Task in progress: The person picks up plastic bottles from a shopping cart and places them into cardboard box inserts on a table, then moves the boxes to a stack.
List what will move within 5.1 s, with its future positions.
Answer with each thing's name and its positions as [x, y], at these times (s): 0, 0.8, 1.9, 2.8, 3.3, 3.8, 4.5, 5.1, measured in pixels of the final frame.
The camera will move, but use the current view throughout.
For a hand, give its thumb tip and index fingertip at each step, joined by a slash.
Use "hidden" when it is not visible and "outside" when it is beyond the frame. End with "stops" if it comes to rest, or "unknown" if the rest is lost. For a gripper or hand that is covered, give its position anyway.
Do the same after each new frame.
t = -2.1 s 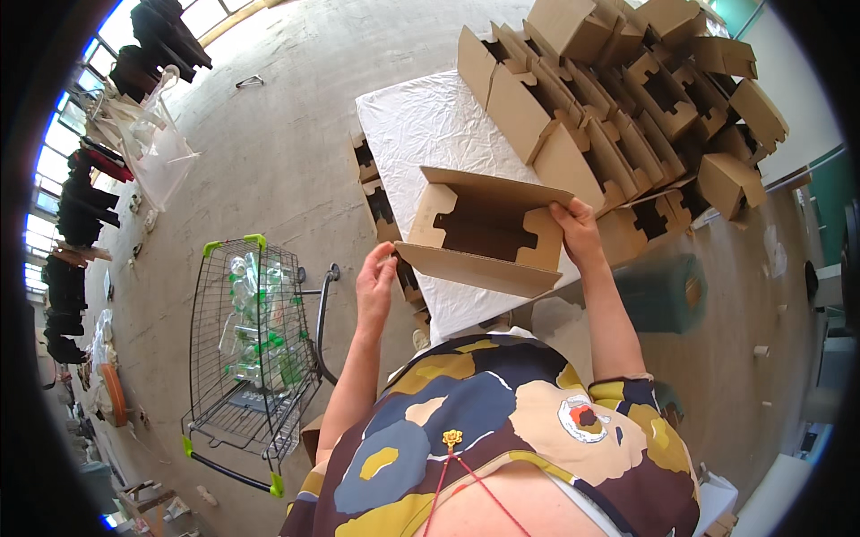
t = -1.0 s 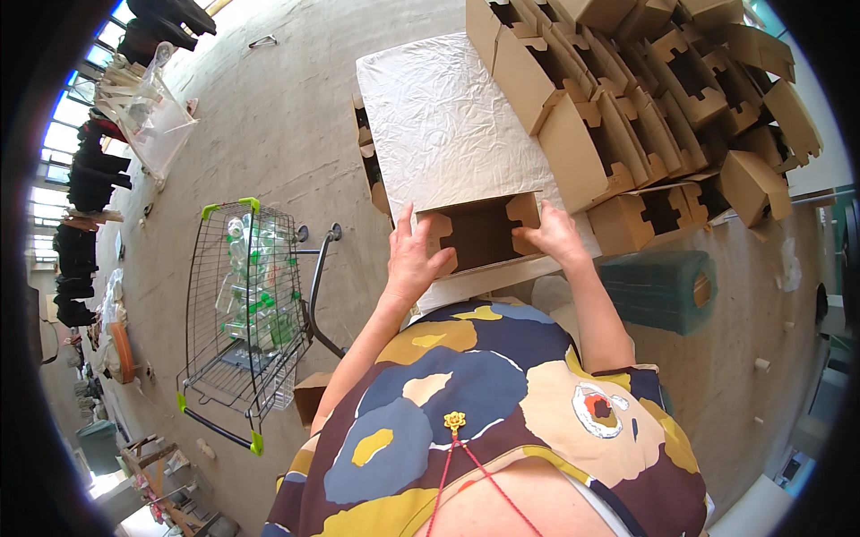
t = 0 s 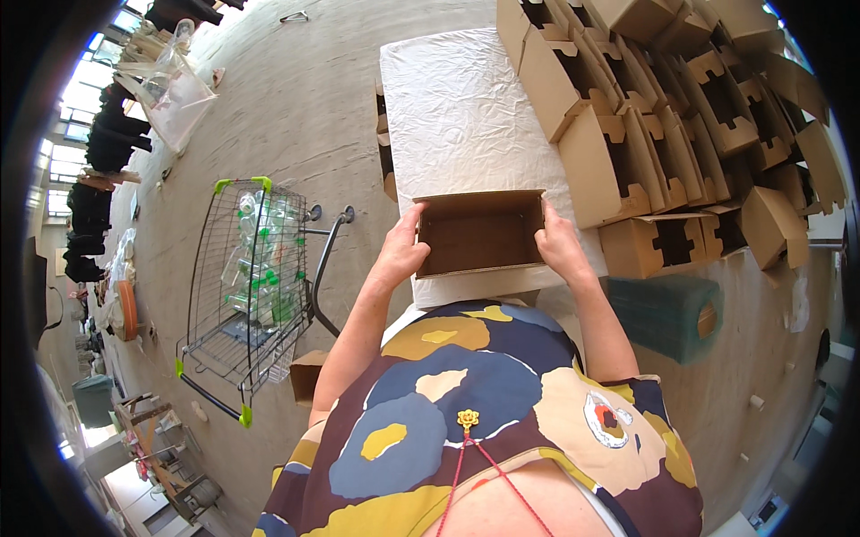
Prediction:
brown cardboard box: [480, 234] [479, 219] [476, 223] [476, 223] [476, 223] [476, 223] [472, 217] [465, 223]
clear plastic bottle with green cap: hidden hidden [282, 299] [212, 261] [387, 248] [471, 232] [481, 237] [467, 235]
left hand: [421, 244]/[423, 204] [421, 213]/[406, 176] [290, 308]/[274, 299] [225, 264]/[210, 251] [382, 287]/[376, 209] [434, 246]/[461, 206] [443, 226]/[473, 220] [334, 188]/[333, 178]
right hand: [543, 231]/[546, 198] [557, 219]/[554, 190] [516, 226]/[527, 194] [471, 235]/[477, 214] [411, 273]/[420, 215] [507, 239]/[497, 217] [528, 239]/[526, 219] [489, 229]/[486, 217]

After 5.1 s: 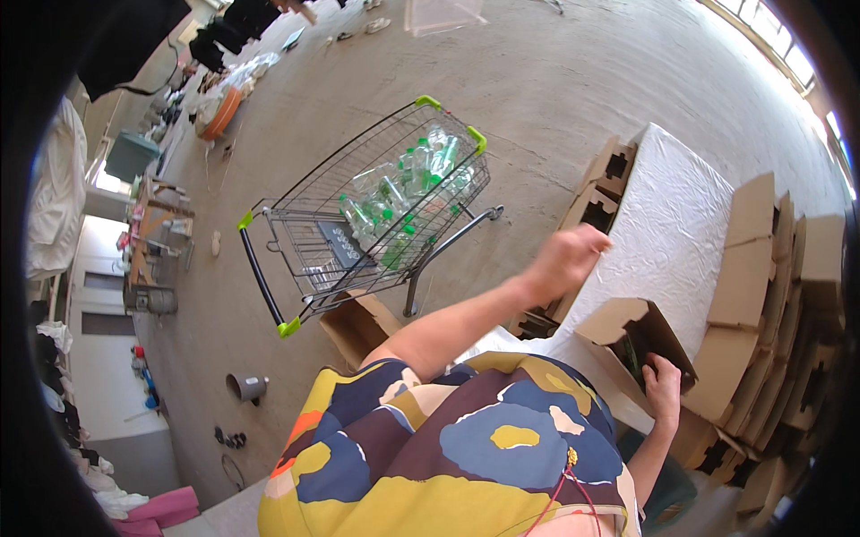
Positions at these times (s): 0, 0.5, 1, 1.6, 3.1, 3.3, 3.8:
brown cardboard box: [634, 346] [625, 341] [622, 337] [633, 337] [654, 358] stops
clear plastic bottle with green cap: hidden hidden [393, 232] [384, 228] [675, 382] [673, 380] [636, 371]
left hand: [601, 254]/[608, 246] [378, 220]/[373, 215] [391, 216]/[399, 222] [381, 215]/[390, 217] [634, 336]/[642, 337] [641, 335]/[643, 338] [604, 346]/[608, 348]
right hand: [648, 368]/[651, 357] [641, 338]/[650, 328] [644, 356]/[657, 343] [649, 375]/[665, 364] [682, 396]/[692, 383] [672, 397]/[697, 388] [646, 404]/[669, 388]

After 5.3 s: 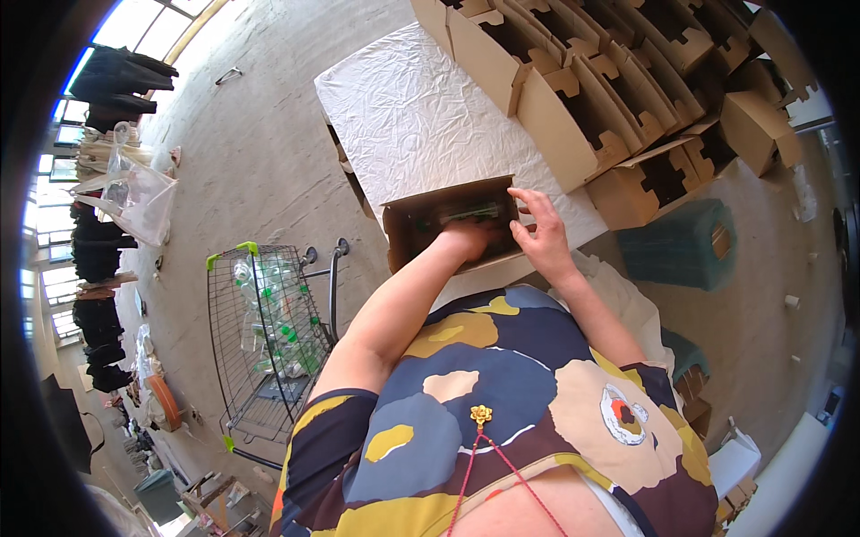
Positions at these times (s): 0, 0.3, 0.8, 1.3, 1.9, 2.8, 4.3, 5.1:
brown cardboard box: [450, 226] [449, 224] [454, 222] [455, 226] [455, 225] [455, 227] [462, 227] [439, 267]
clear plastic bottle with green cap: [486, 242] [482, 243] [474, 245] [465, 247] [465, 247] [465, 247] hidden hidden
left hand: [486, 240]/[503, 230] [501, 234]/[514, 214] [463, 244]/[485, 227] [447, 230]/[433, 204] [436, 220]/[439, 212] [436, 272]/[424, 231] [408, 224]/[404, 210] [380, 284]/[373, 259]
right hand: [516, 225]/[512, 192] [508, 227]/[505, 195] [527, 216]/[521, 186] [530, 218]/[524, 186] [523, 216]/[528, 183] [505, 265]/[504, 228] [507, 196]/[506, 197] [494, 233]/[488, 230]

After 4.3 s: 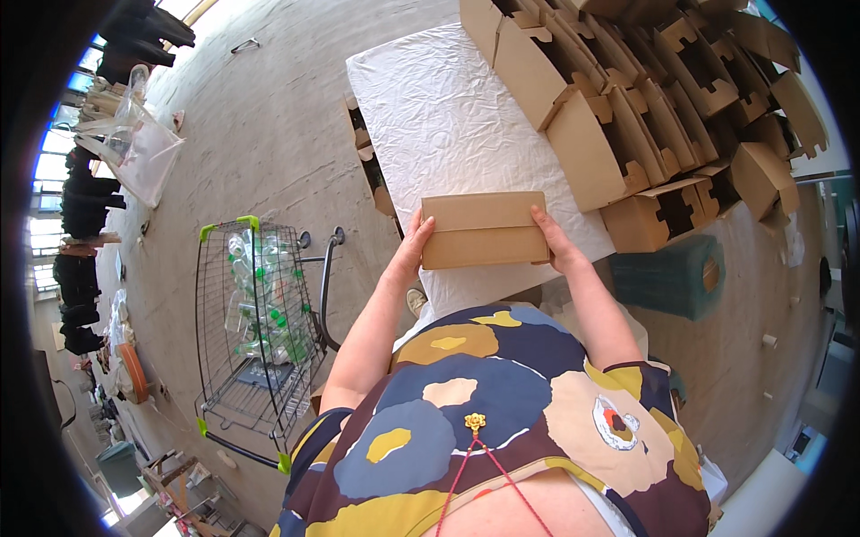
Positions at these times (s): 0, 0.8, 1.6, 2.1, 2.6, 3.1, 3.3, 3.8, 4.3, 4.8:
brown cardboard box: [484, 230] [463, 265] [351, 312] [389, 284] [421, 259] [422, 251] [419, 251] [424, 249] [429, 253] [444, 257]
left hand: [432, 219]/[425, 204] [402, 275]/[391, 249] [311, 313]/[311, 297] [359, 268]/[360, 261] [414, 238]/[411, 229] [412, 226]/[409, 222] [411, 227]/[408, 221] [411, 228]/[408, 219] [400, 232]/[401, 230] [409, 238]/[421, 242]
right hand: [534, 207]/[526, 207] [520, 240]/[509, 236] [389, 303]/[395, 302] [422, 286]/[424, 290] [455, 278]/[443, 280] [454, 270]/[440, 271] [450, 268]/[436, 271] [459, 263]/[443, 267] [461, 265]/[445, 267] [472, 272]/[462, 274]

